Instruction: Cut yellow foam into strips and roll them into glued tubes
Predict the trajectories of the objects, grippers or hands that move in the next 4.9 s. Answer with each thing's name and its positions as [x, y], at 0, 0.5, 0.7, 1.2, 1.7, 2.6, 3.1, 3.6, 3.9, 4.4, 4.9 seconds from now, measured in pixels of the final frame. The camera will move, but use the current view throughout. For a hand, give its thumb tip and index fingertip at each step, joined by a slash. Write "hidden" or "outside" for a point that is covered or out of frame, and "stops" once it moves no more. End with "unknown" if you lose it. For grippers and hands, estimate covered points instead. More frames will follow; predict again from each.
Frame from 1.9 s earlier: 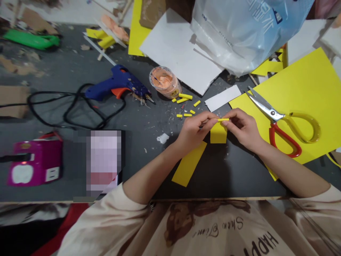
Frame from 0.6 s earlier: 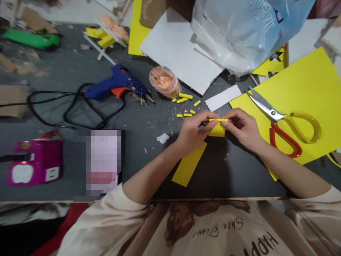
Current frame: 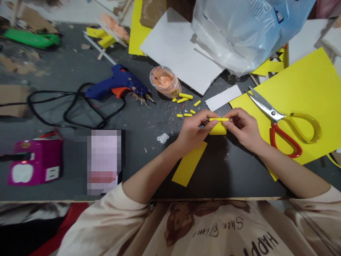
yellow foam strip: [218, 126] [228, 126] [230, 126] [228, 121] [230, 124] [229, 124] [227, 123] [226, 121] [221, 122] [221, 118] [221, 125]
left hand: [218, 121]/[219, 122] [224, 131]/[224, 122] [224, 138]/[228, 129] [221, 133]/[221, 115] [220, 131]/[219, 119] [221, 133]/[222, 118] [224, 133]/[224, 116] [223, 129]/[222, 115] [219, 125]/[221, 119] [217, 120]/[213, 121] [222, 132]/[219, 134]
right hand: [221, 122]/[223, 122] [223, 120]/[224, 121] [223, 122]/[224, 124] [224, 124]/[224, 126] [214, 132]/[228, 127] [216, 129]/[225, 128] [219, 126]/[221, 129] [216, 126]/[224, 130] [219, 125]/[224, 134] [218, 125]/[221, 122] [225, 120]/[227, 125]

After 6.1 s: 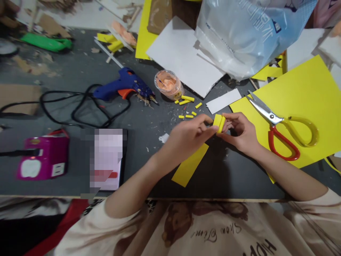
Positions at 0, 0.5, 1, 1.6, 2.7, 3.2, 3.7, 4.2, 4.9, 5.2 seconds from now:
blue hot glue gun: [128, 82] [129, 82] [138, 74] [182, 101] [181, 93] [182, 97] [169, 101] [122, 80] [126, 82] [126, 82]
left hand: [217, 128]/[212, 129] [132, 100]/[120, 86] [155, 101]/[126, 69] [175, 117]/[170, 104] [172, 108]/[168, 90] [171, 111]/[168, 99] [169, 120]/[152, 104] [133, 98]/[111, 82] [235, 125]/[217, 99] [229, 124]/[214, 95]
right hand: [217, 136]/[222, 118] [217, 135]/[223, 116] [218, 131]/[225, 113] [220, 129]/[227, 111] [217, 136]/[221, 116] [218, 133]/[224, 114] [220, 130]/[227, 112] [220, 130]/[226, 112] [220, 131]/[226, 116] [218, 132]/[226, 112]

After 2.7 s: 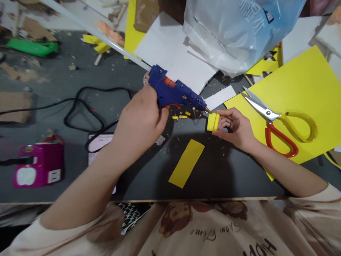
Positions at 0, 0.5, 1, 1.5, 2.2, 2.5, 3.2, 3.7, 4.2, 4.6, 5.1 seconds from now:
blue hot glue gun: [172, 92] [173, 97] [160, 102] [112, 82] stops
left hand: [164, 109]/[159, 90] [163, 112]/[160, 100] [162, 122]/[144, 106] [126, 100]/[102, 85] [230, 123]/[211, 97] [224, 123]/[207, 93] [218, 126]/[204, 100] [215, 123]/[198, 98] [216, 124]/[202, 98] [215, 125]/[200, 98] [212, 123]/[198, 98]
right hand: [212, 135]/[215, 115] [213, 132]/[219, 113] [215, 129]/[221, 110] [215, 129]/[221, 110] [215, 130]/[220, 115] [213, 131]/[220, 111] [216, 121]/[220, 122] [211, 126]/[218, 124] [213, 125]/[219, 125] [214, 124]/[219, 125] [213, 125]/[217, 121]

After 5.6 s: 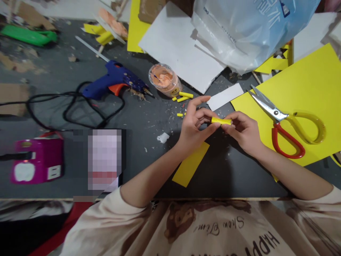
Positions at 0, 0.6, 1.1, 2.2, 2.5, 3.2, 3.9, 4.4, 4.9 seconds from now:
left hand: [222, 125]/[210, 100] [223, 126]/[221, 124] [222, 125]/[219, 124] [221, 122]/[217, 121] [222, 124]/[217, 117] [221, 125]/[211, 109] [222, 124]/[224, 121] [222, 125]/[216, 99] [221, 125]/[213, 100]
right hand: [221, 125]/[224, 124] [223, 126]/[225, 125] [221, 126]/[223, 125] [226, 123]/[228, 106] [224, 124]/[232, 104] [224, 124]/[233, 104] [222, 124]/[225, 114] [222, 123]/[226, 122] [222, 124]/[226, 125]

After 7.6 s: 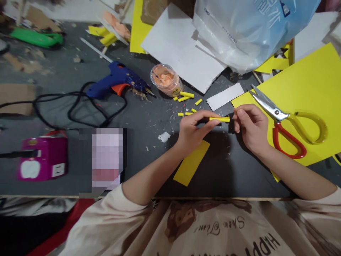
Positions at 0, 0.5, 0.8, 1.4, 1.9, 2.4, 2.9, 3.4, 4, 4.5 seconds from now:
left hand: [220, 120]/[220, 119] [221, 121]/[221, 121] [221, 122]/[221, 121] [222, 123]/[222, 122] [222, 123]/[222, 123] [225, 128]/[226, 116] [223, 124]/[225, 122] [222, 124]/[225, 122] [218, 118]/[219, 117] [222, 122]/[223, 122]
right hand: [237, 111]/[235, 111] [225, 125]/[236, 105] [225, 125]/[238, 104] [235, 118]/[234, 105] [224, 125]/[223, 124] [225, 124]/[224, 124] [224, 124]/[223, 125] [223, 124]/[224, 124] [238, 112]/[233, 124] [224, 125]/[225, 123]

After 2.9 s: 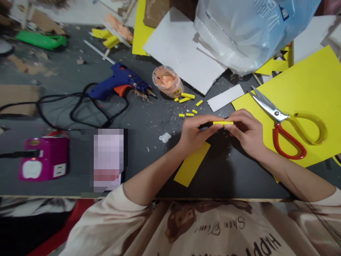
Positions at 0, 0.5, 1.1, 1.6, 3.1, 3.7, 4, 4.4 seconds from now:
yellow foam strip: [223, 123] [222, 123] [218, 118] [221, 122] [224, 126] [223, 129] [225, 130] [216, 127]
left hand: [224, 125]/[226, 123] [222, 125]/[225, 123] [219, 119]/[220, 118] [222, 123]/[224, 123] [225, 123]/[220, 132] [229, 130]/[221, 139] [227, 129]/[216, 142] [214, 117]/[201, 141]
right hand: [224, 125]/[224, 125] [224, 125]/[224, 125] [239, 113]/[234, 125] [225, 126]/[226, 124] [225, 125]/[227, 130] [227, 123]/[233, 139] [236, 121]/[228, 137] [239, 118]/[228, 135]

